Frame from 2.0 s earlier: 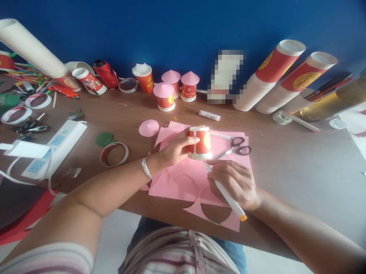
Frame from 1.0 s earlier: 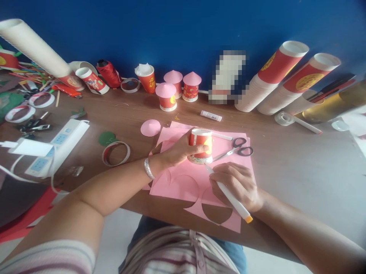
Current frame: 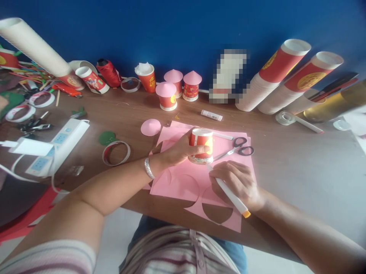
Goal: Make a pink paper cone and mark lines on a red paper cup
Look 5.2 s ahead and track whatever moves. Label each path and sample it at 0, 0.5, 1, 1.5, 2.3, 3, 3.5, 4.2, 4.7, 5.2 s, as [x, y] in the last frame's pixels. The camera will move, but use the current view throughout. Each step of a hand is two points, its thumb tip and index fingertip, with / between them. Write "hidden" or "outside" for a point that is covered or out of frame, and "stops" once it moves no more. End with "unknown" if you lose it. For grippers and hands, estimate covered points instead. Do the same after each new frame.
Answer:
left hand: [213, 148]/[207, 141] [214, 151]/[204, 144] [209, 146]/[208, 130] [212, 148]/[207, 138] [212, 149]/[206, 138] [211, 149]/[206, 140] [206, 143]/[210, 135] [208, 145]/[210, 138] stops

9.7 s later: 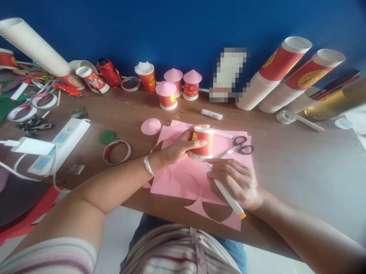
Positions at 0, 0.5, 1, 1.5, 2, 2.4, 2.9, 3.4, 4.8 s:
left hand: [207, 142]/[210, 129] [210, 145]/[209, 132] [209, 146]/[209, 133] [209, 146]/[209, 132] [209, 146]/[208, 134] [210, 147]/[209, 135] [204, 139]/[209, 129] [212, 144]/[209, 131] [212, 145]/[204, 140]

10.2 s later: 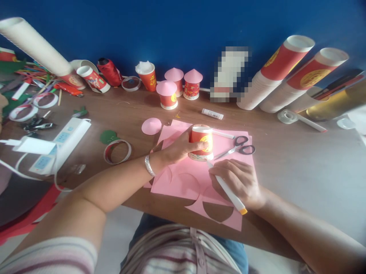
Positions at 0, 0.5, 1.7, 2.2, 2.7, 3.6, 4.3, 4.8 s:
left hand: [210, 145]/[208, 131] [209, 144]/[208, 131] [210, 144]/[212, 135] [209, 144]/[212, 135] [209, 144]/[211, 135] [206, 143]/[210, 131] [209, 141]/[209, 141] [206, 141]/[207, 139]

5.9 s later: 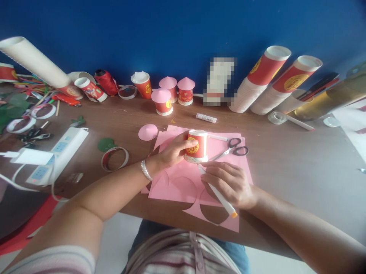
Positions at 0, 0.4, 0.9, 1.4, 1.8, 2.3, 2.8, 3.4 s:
white marker with orange end: [219, 194] [219, 194] [219, 193] [219, 196] [220, 187] [219, 187] [231, 168] [225, 171]
left hand: [198, 141]/[202, 142] [197, 142]/[207, 137] [199, 144]/[199, 140] [204, 146]/[200, 145] [203, 142]/[202, 144] [206, 150]/[202, 145] [210, 151]/[205, 147] [209, 154]/[203, 141]
right hand: [207, 178]/[203, 178] [208, 179]/[203, 178] [208, 178]/[204, 178] [207, 181]/[203, 181] [210, 174]/[204, 175] [208, 174]/[205, 174] [218, 160]/[215, 158] [216, 163]/[210, 160]

